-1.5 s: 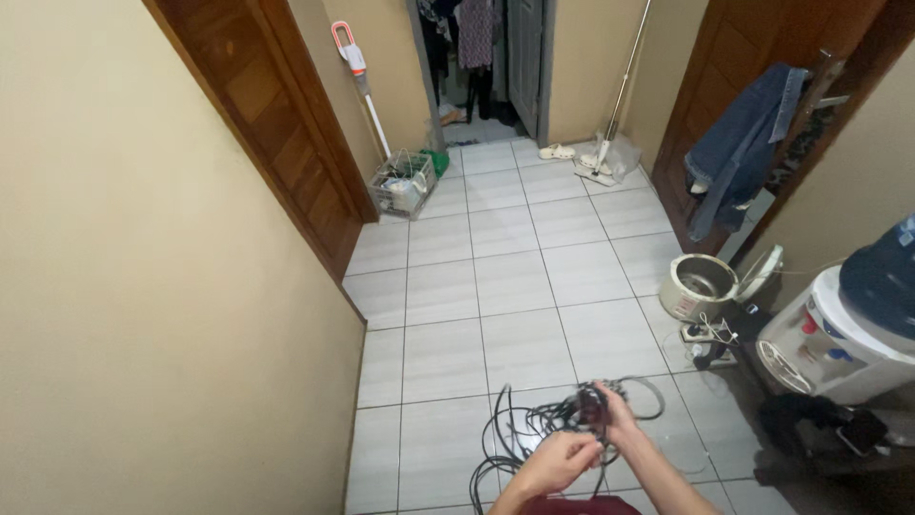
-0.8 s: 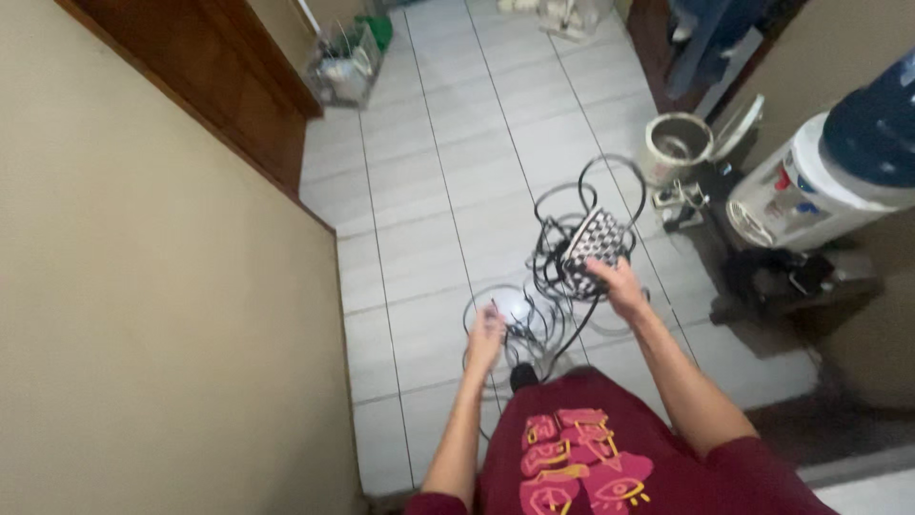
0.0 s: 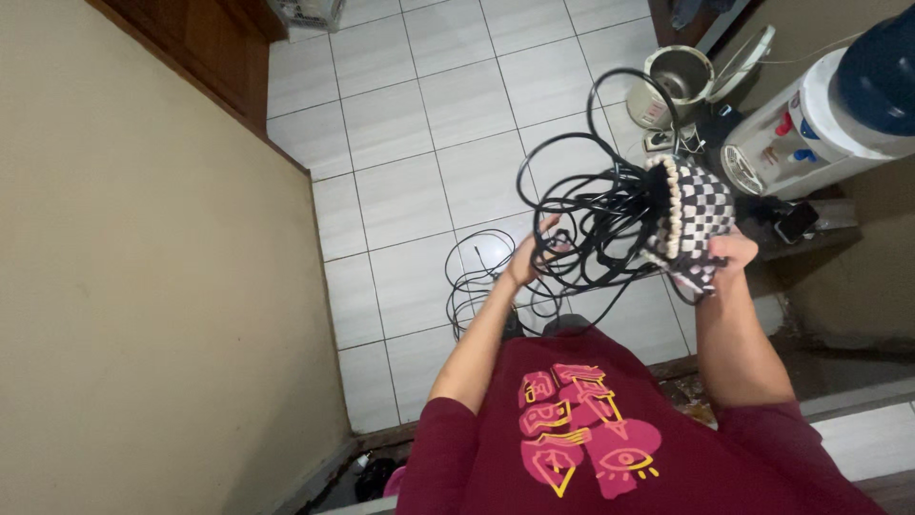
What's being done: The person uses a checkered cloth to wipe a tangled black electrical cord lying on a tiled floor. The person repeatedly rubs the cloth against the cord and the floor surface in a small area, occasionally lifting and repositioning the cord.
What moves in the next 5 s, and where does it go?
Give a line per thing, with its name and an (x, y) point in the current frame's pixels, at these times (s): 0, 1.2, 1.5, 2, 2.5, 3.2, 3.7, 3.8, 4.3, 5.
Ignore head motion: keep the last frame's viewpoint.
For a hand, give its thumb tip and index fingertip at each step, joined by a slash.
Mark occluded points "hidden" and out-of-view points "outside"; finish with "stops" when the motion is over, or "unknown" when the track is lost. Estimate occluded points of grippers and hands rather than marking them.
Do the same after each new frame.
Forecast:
black-and-white checkered cloth: (692, 219) (625, 239) (628, 222) (584, 233) (562, 246) (559, 254) (554, 261) (553, 261) (542, 277) (552, 256)
tangled black electrical cord: (579, 229) (539, 264) (527, 259) (492, 259) (495, 254) (486, 254) (478, 252) (476, 252) (474, 256) (481, 275)
left hand: (568, 245)/(555, 213) (529, 228)/(537, 236) (519, 224)/(532, 225) (509, 220)/(524, 218) (540, 219)/(548, 191) (531, 209)/(531, 182) (488, 202)/(491, 174) (481, 201)/(486, 174) (447, 209)/(474, 179) (522, 224)/(543, 234)
right hand: (715, 247)/(672, 191) (626, 230)/(625, 250) (618, 243)/(625, 261) (592, 263)/(586, 247) (576, 278)/(565, 245) (568, 287)/(560, 253) (551, 293)/(547, 268) (549, 295)/(545, 271) (532, 308)/(525, 288) (574, 235)/(547, 242)

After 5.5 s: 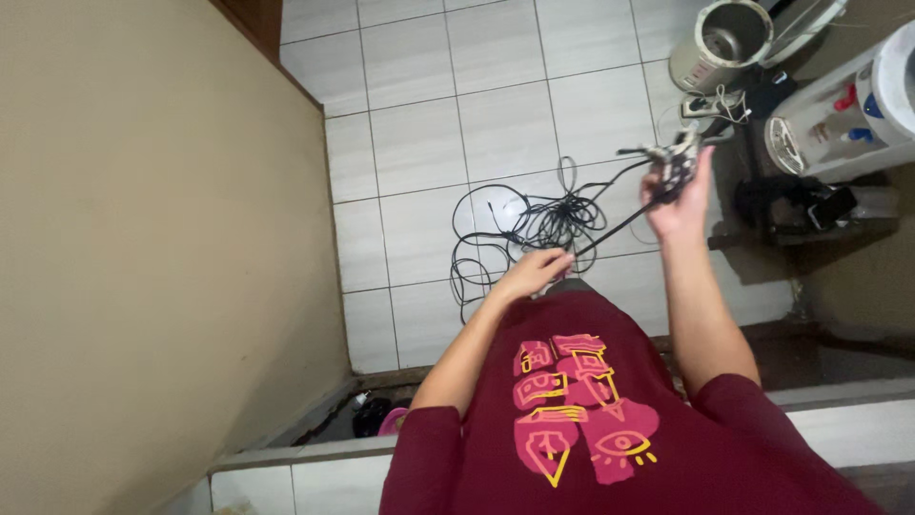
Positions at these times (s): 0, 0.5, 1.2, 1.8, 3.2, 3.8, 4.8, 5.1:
black-and-white checkered cloth: (676, 164) (614, 204) (646, 185) (592, 210) (608, 173) (673, 185) (601, 212) (557, 229)
tangled black electrical cord: (532, 229) (518, 244) (541, 240) (524, 246) (492, 264) (551, 264) (547, 262) (542, 266)
left hand: (569, 258)/(567, 270) (574, 250)/(575, 256) (560, 254)/(558, 265) (557, 262)/(552, 269) (523, 264)/(528, 268) (531, 268)/(532, 278) (504, 235)/(503, 252) (555, 270)/(547, 278)
right hand: (712, 146)/(677, 152) (648, 183)/(624, 186) (664, 174)/(645, 171) (605, 193)/(595, 200) (597, 168)/(586, 165) (665, 176)/(645, 178) (604, 204)/(588, 206) (562, 221)/(548, 224)

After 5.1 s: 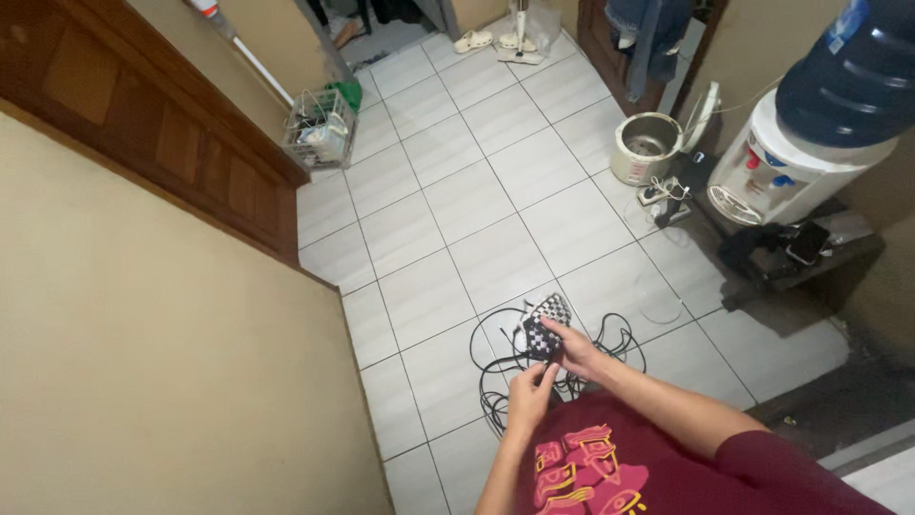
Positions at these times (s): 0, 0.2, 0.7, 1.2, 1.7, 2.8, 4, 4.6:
black-and-white checkered cloth: (545, 326) (578, 283) (611, 273) (585, 298) (600, 270) (579, 294) (599, 278) (558, 298)
tangled black electrical cord: (540, 363) (551, 362) (552, 362) (550, 356) (541, 362) (530, 360) (523, 337) (501, 337)
left hand: (550, 364)/(547, 374) (530, 374)/(535, 386) (537, 385)/(542, 388) (533, 370)/(547, 375) (535, 358)/(543, 371) (462, 345)/(479, 355) (485, 310)/(498, 302) (531, 321)/(534, 310)
right hand: (546, 318)/(535, 323) (580, 279)/(569, 280) (599, 276)/(595, 271) (587, 301)/(572, 306) (590, 267)/(582, 272) (575, 291)/(561, 296) (613, 279)/(598, 285) (571, 308)/(555, 311)

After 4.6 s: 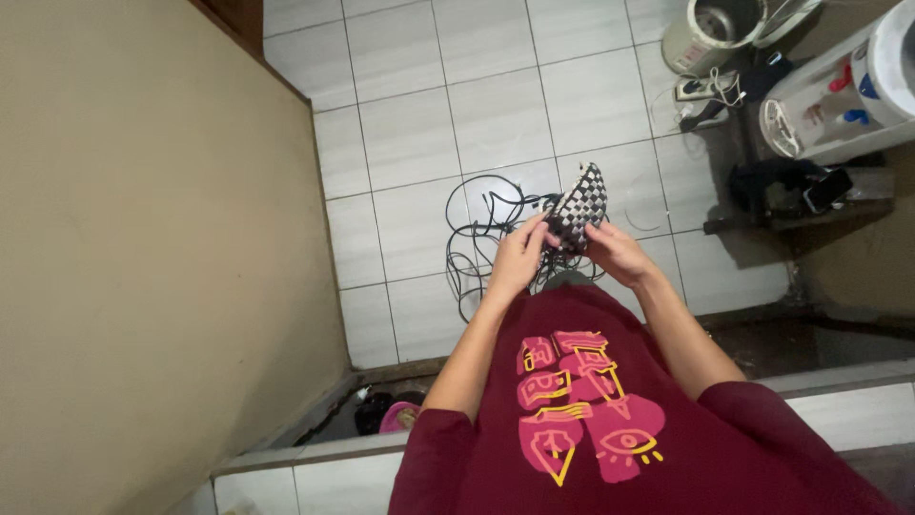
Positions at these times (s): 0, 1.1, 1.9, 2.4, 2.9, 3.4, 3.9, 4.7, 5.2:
black-and-white checkered cloth: (578, 209) (615, 209) (683, 187) (641, 211) (603, 219) (555, 271) (559, 247) (562, 239) (670, 171)
tangled black electrical cord: (503, 236) (522, 228) (531, 233) (524, 232) (515, 222) (519, 214) (505, 219) (508, 222) (523, 232)
left hand: (544, 229)/(550, 217) (585, 247)/(584, 251) (581, 259)/(571, 256) (552, 220)/(561, 217) (534, 172)/(544, 170) (522, 168)/(538, 161) (503, 176)/(518, 170) (499, 178)/(510, 167) (565, 250)/(564, 262)
right hand: (589, 224)/(569, 223) (631, 206)/(611, 205) (694, 180)/(672, 179) (654, 209)/(634, 211) (593, 246)/(587, 235) (599, 259)/(588, 241) (597, 247)/(581, 220) (559, 237)/(556, 232) (685, 151)/(655, 165)

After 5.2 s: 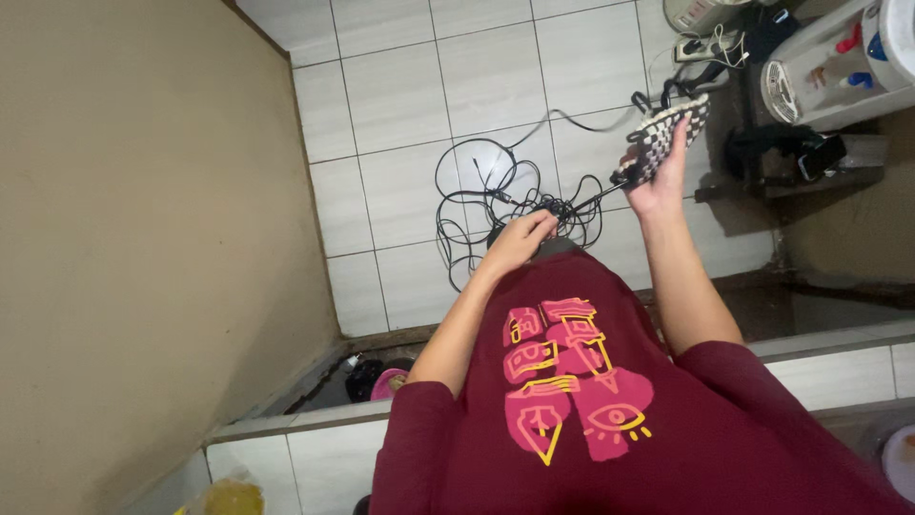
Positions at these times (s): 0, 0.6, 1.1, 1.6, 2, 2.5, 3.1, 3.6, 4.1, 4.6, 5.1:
black-and-white checkered cloth: (663, 140) (653, 153) (655, 149) (702, 133) (652, 150) (656, 140) (559, 197) (548, 210) (564, 204) (563, 206) (560, 197)
tangled black electrical cord: (512, 205) (505, 212) (484, 214) (498, 207) (496, 213) (489, 209) (478, 207) (485, 203) stops
left hand: (555, 223)/(553, 235) (553, 229)/(554, 238) (547, 232)/(544, 239) (558, 216)/(560, 221) (552, 220)/(552, 227) (549, 239)/(554, 242) (534, 226)/(536, 223) (544, 223)/(544, 214) (529, 217)/(534, 210) (530, 218)/(532, 203) (531, 220)/(520, 197)
right hand: (680, 119)/(648, 133) (665, 137)/(639, 144) (675, 134)/(652, 134) (729, 118)/(700, 110) (681, 125)/(652, 126) (674, 126)/(652, 129) (569, 199)/(556, 205) (567, 211)/(549, 218) (576, 205)/(552, 211) (566, 218)/(553, 223) (559, 224)/(550, 222)

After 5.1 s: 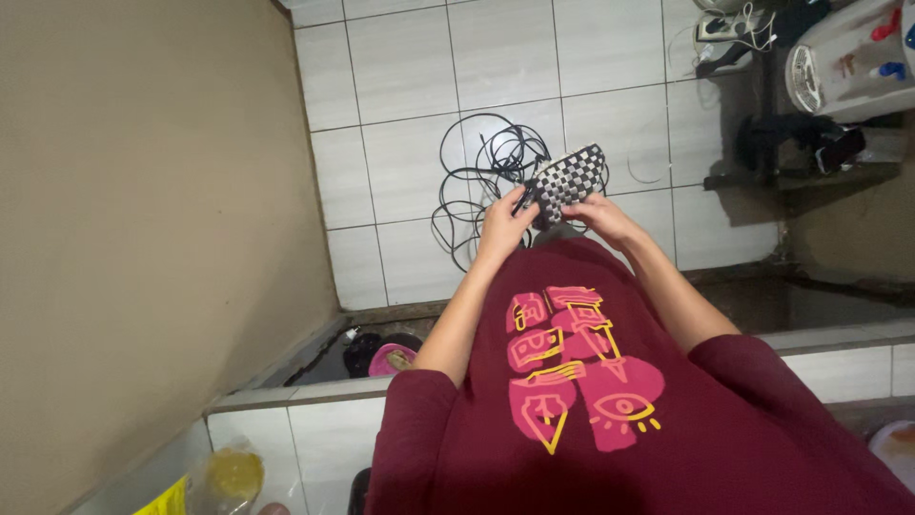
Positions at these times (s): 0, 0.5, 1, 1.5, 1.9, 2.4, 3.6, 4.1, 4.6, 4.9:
black-and-white checkered cloth: (568, 182) (547, 189) (604, 141) (587, 158) (728, 136) (601, 161) (733, 124) (716, 140) (593, 187) (639, 145)
tangled black electrical cord: (493, 182) (494, 182) (508, 188) (489, 188) (474, 194) (482, 144) (505, 136) (514, 148) (510, 167) (504, 171)
left hand: (537, 205)/(527, 180) (540, 211)/(534, 190) (533, 220)/(539, 225) (556, 215)/(562, 217) (521, 218)/(522, 223) (557, 216)/(555, 216) (551, 212)/(550, 221) (575, 228)/(579, 232) (574, 215)/(574, 215) (569, 237)/(574, 235)
right hand: (565, 209)/(556, 207) (558, 207)/(547, 211) (623, 123)/(603, 133) (607, 152)/(596, 146) (755, 126)/(728, 115) (619, 158)/(602, 157) (745, 109)/(724, 108) (743, 125)/(714, 128) (587, 198)/(582, 195) (642, 144)/(631, 144)

